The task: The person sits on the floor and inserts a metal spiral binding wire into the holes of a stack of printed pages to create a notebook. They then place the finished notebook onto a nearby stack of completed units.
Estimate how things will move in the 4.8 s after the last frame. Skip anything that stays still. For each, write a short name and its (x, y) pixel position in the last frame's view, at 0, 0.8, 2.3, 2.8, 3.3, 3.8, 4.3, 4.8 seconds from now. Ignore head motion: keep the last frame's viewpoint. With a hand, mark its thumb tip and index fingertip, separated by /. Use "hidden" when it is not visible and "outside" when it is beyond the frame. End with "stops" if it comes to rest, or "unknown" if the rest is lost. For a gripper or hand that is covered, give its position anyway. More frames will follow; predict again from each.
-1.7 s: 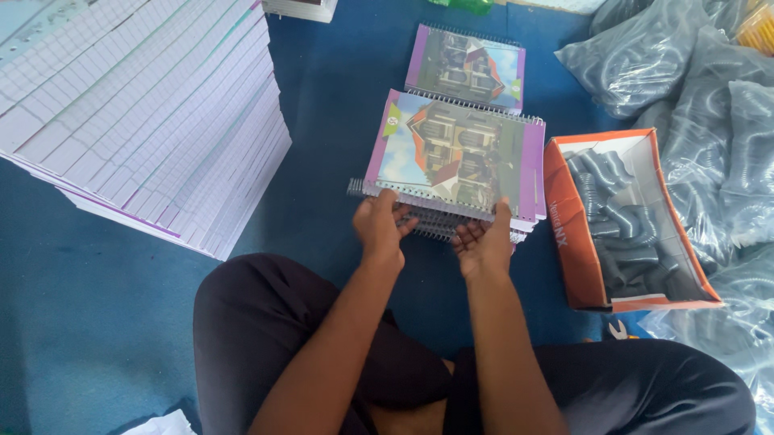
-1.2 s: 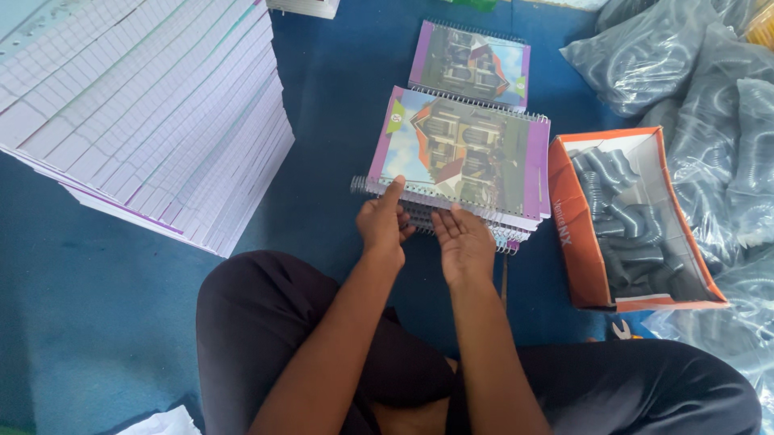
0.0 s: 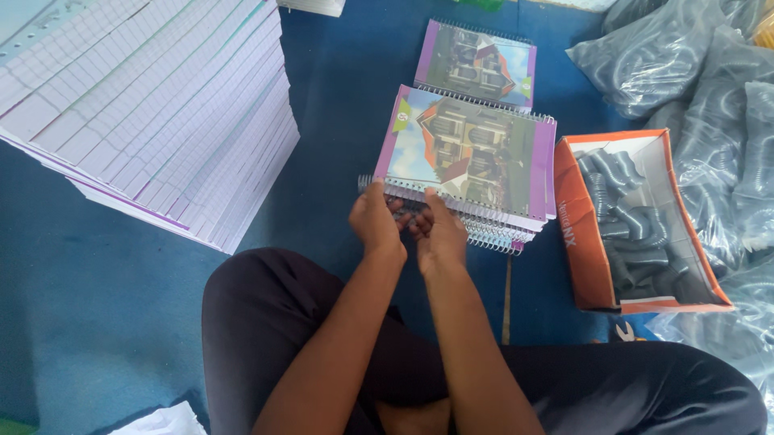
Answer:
left hand: (378, 180)/(386, 184) (396, 183)/(391, 194) (412, 178)/(418, 200) (425, 183)/(419, 204) (408, 184)/(412, 192) (407, 184)/(411, 192) (398, 182)/(402, 186) (395, 174)/(393, 197)
right hand: (432, 192)/(433, 201) (425, 186)/(424, 200) (463, 201)/(453, 208) (486, 203)/(465, 208) (501, 207)/(473, 213) (516, 210)/(489, 212) (519, 201)/(490, 223) (519, 210)/(495, 213)

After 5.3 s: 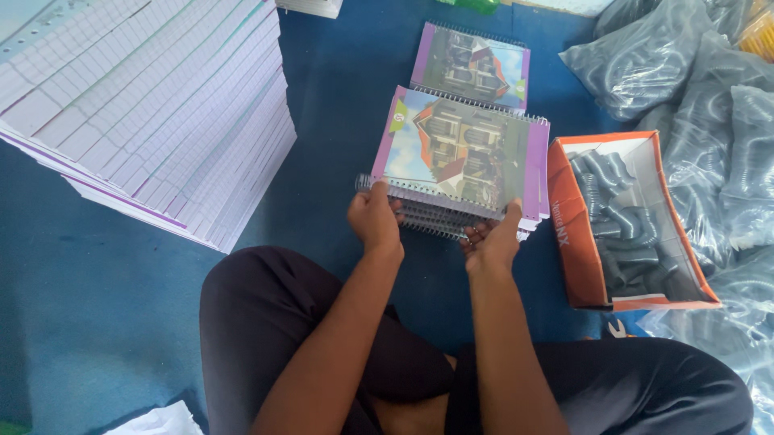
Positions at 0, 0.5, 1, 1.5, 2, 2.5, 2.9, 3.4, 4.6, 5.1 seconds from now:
left hand: (382, 180)/(385, 188) (390, 171)/(387, 194) (378, 181)/(387, 195) (384, 167)/(391, 195) (388, 178)/(390, 201) (385, 172)/(397, 197) (412, 181)/(408, 201) (425, 192)/(423, 202) (432, 191)/(429, 212) (401, 185)/(407, 195)
right hand: (518, 200)/(487, 218) (439, 199)/(439, 197) (439, 189)/(435, 201) (421, 197)/(423, 193) (427, 185)/(422, 202) (422, 188)/(419, 198) (432, 187)/(424, 200) (454, 189)/(444, 203) (494, 207)/(475, 207) (507, 207)/(477, 216)

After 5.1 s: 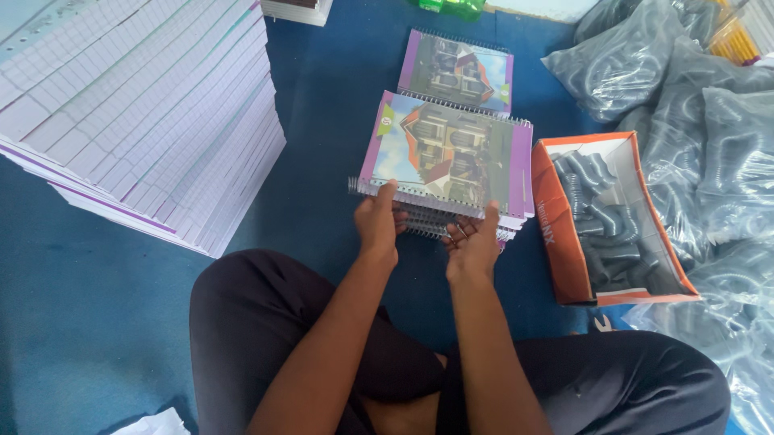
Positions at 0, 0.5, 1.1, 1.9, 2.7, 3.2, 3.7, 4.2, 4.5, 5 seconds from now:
left hand: (392, 185)/(398, 196) (387, 183)/(392, 198) (387, 183)/(393, 196) (389, 178)/(384, 196) (370, 174)/(372, 193) (374, 182)/(381, 188) (380, 172)/(383, 195) (396, 188)/(400, 196) (399, 187)/(403, 200) (400, 182)/(404, 198)
right hand: (495, 206)/(467, 215) (503, 208)/(480, 213) (504, 202)/(482, 216) (484, 200)/(452, 211) (439, 204)/(437, 205) (442, 197)/(436, 208) (418, 200)/(417, 197) (420, 188)/(417, 199) (425, 181)/(408, 205) (443, 203)/(437, 203)

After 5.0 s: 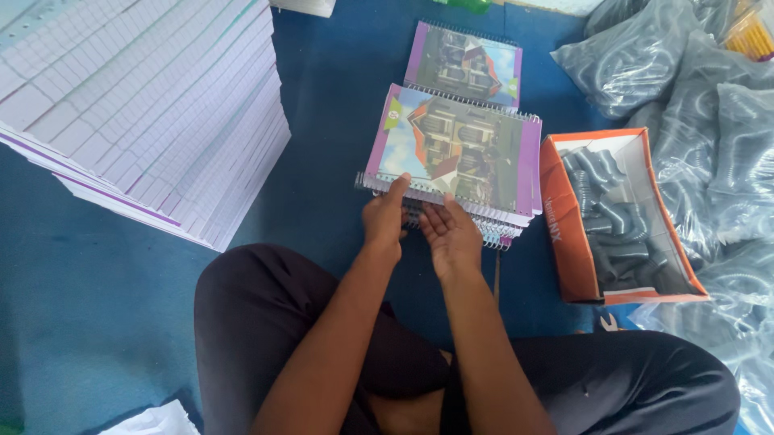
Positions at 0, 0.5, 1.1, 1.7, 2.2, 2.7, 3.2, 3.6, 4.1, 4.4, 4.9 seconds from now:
left hand: (406, 177)/(410, 194) (431, 195)/(425, 210) (440, 199)/(435, 204) (440, 197)/(431, 211) (438, 195)/(432, 205) (401, 185)/(406, 193) (399, 177)/(391, 196) (382, 179)/(391, 192) (378, 169)/(384, 186) (374, 173)/(381, 174) (374, 161)/(384, 178)
right hand: (449, 199)/(444, 200) (457, 186)/(444, 212) (485, 193)/(458, 209) (509, 204)/(481, 210) (499, 198)/(471, 202) (478, 195)/(469, 210) (446, 202)/(438, 198) (437, 197)/(436, 200) (443, 189)/(431, 200) (444, 193)/(442, 196) (443, 192)/(441, 195)

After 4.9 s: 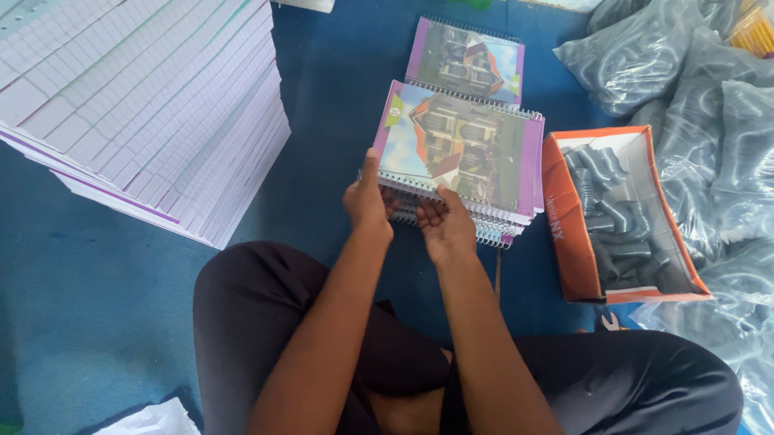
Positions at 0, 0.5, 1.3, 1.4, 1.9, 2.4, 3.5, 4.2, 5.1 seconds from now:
left hand: (374, 156)/(384, 173) (379, 162)/(379, 182) (383, 161)/(388, 180) (382, 161)/(389, 176) (391, 168)/(391, 183) (390, 169)/(389, 187) (386, 176)/(392, 179) (389, 167)/(387, 182) (386, 162)/(385, 180)
right hand: (442, 188)/(441, 191) (449, 185)/(442, 193) (458, 191)/(449, 194) (453, 192)/(447, 190) (466, 183)/(450, 194) (517, 216)/(491, 208) (522, 203)/(491, 215) (471, 196)/(461, 194) (444, 190)/(442, 194)

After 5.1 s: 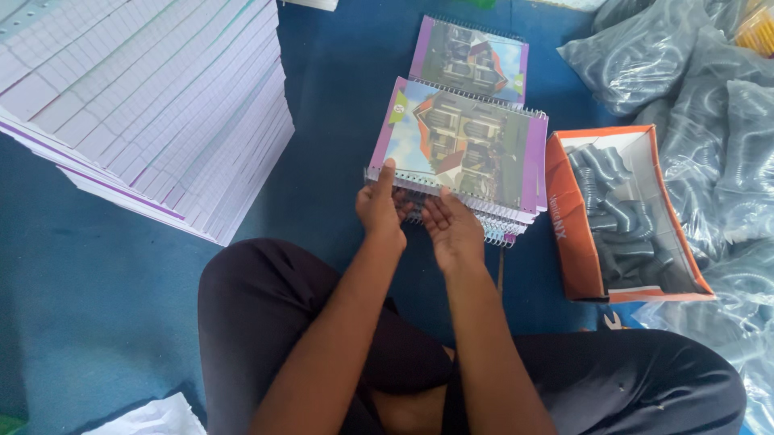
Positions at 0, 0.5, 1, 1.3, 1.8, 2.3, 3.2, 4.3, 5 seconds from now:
left hand: (389, 162)/(387, 180) (389, 162)/(397, 182) (425, 182)/(417, 186) (420, 173)/(414, 191) (386, 172)/(390, 176) (389, 166)/(396, 177) (402, 174)/(401, 178) (397, 178)/(401, 181) (401, 167)/(404, 190)
right hand: (447, 191)/(444, 194) (457, 191)/(440, 196) (456, 185)/(442, 207) (465, 192)/(450, 196) (464, 186)/(452, 201) (451, 191)/(448, 192) (518, 210)/(490, 210) (530, 205)/(504, 209) (474, 198)/(470, 197)

